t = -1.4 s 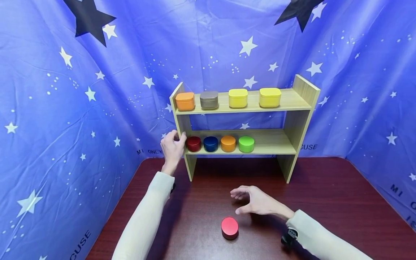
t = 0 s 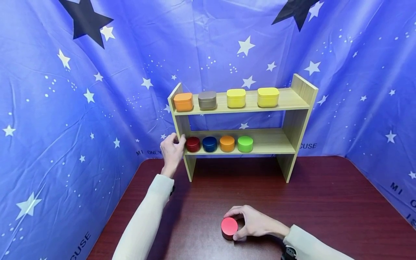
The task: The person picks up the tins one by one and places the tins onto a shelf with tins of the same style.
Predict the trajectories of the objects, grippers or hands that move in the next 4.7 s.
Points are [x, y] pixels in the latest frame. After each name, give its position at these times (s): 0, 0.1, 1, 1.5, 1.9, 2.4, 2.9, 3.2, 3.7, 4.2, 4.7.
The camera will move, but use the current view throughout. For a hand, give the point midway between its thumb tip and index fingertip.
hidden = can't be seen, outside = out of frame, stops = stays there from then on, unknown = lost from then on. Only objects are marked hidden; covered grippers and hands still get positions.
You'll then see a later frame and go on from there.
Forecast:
round red tin: [229, 228] [230, 228] [237, 209] [243, 195] [248, 184] [256, 168] [263, 156] [265, 151] [266, 148] stops
right hand: [231, 231] [231, 231] [240, 211] [245, 197] [250, 185] [259, 169] [265, 156] [267, 151] [268, 147] [268, 146] [268, 144]

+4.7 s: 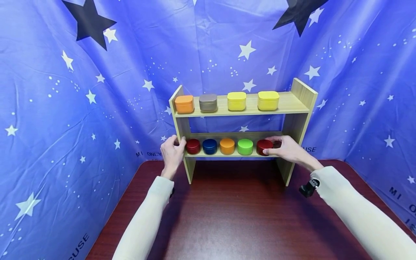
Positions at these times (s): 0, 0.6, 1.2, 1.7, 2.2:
right hand: [268, 147] [268, 146] [273, 149] [281, 154] [305, 157]

